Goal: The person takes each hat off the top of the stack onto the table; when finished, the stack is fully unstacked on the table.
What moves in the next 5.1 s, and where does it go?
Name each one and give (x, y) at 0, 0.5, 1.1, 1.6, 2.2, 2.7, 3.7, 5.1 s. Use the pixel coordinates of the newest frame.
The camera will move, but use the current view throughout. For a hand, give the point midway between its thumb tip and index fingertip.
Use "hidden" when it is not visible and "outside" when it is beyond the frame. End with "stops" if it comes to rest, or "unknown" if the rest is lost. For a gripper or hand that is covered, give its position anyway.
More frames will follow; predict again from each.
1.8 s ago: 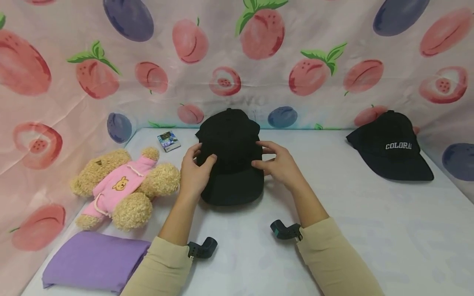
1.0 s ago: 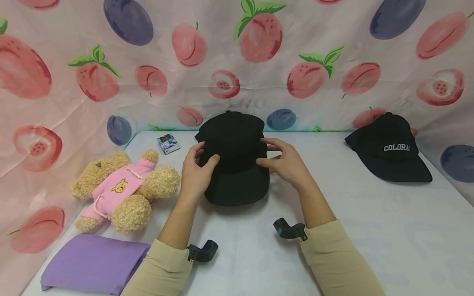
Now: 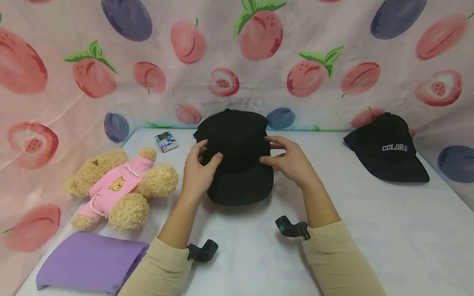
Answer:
plain black baseball cap: (239, 157) (244, 157) (248, 158) (253, 160) (254, 159) (260, 155) (269, 154) (283, 148)
left hand: (215, 146) (220, 147) (224, 148) (227, 150) (230, 148) (235, 144) (244, 143) (259, 137)
right hand: (263, 148) (268, 148) (273, 147) (277, 148) (280, 149) (284, 147) (294, 145) (308, 139)

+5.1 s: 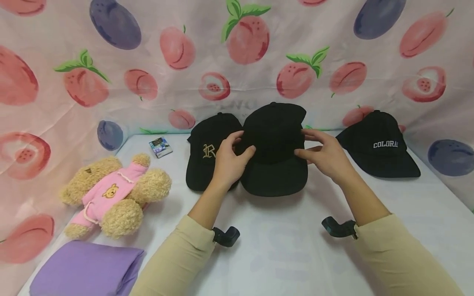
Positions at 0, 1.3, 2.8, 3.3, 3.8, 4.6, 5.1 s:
plain black baseball cap: (274, 149) (289, 150) (303, 150) (308, 152) stops
left hand: (250, 139) (266, 140) (283, 139) (287, 141) (290, 145) (291, 148) (293, 150)
right hand: (298, 139) (312, 141) (326, 143) (329, 145) (333, 145) (324, 149) (324, 148)

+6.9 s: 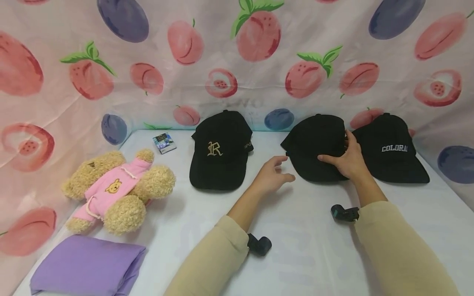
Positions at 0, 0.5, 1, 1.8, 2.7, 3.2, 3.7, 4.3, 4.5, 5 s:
plain black baseball cap: (316, 147) (318, 144) (317, 144) (318, 141) (323, 141) stops
left hand: (291, 166) (283, 170) (280, 174) (278, 177) (269, 167) (249, 153) (224, 141) (217, 141) (216, 141) (212, 142)
right hand: (334, 142) (337, 139) (336, 137) (336, 135) (342, 136) (347, 136) (350, 135) (348, 133) (345, 132) (334, 132)

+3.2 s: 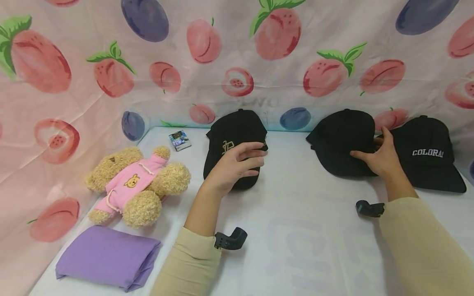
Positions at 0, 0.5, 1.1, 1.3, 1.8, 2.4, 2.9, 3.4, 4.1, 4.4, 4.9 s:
left hand: (264, 153) (240, 141) (232, 140) (231, 140) (227, 141) (226, 142) (226, 143) (224, 145) (222, 146) (221, 148) (218, 150)
right hand: (368, 138) (371, 137) (369, 134) (366, 134) (354, 134) (347, 137) (331, 138) (305, 140) (286, 142) (278, 143) (269, 149)

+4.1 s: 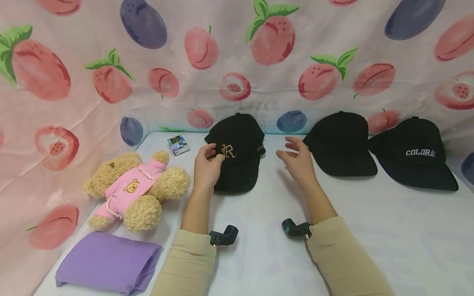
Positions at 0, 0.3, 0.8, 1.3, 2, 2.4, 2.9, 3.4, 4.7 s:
left hand: (221, 149) (219, 151) (216, 154) (214, 154) (214, 158) (217, 159) (217, 159) (217, 158) (221, 154)
right hand: (283, 144) (275, 145) (267, 151) (263, 154) (260, 159) (257, 162) (255, 162) (253, 161) (256, 155)

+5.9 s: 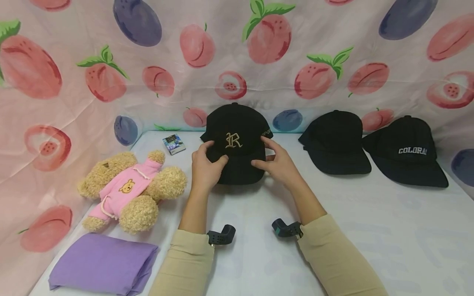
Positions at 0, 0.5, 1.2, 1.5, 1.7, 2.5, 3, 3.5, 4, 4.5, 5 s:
black cap with gold letter R: (238, 143) (241, 141) (247, 140) (251, 140) (253, 139) (261, 142) (267, 144) (268, 145) (275, 145) (279, 143) (282, 141)
left hand: (221, 149) (225, 147) (232, 148) (236, 149) (239, 149) (250, 155) (256, 156) (258, 156) unknown
right hand: (258, 149) (263, 146) (269, 144) (273, 143) (275, 143) (284, 145) (289, 148) (290, 149) (297, 150) (301, 149) (303, 148)

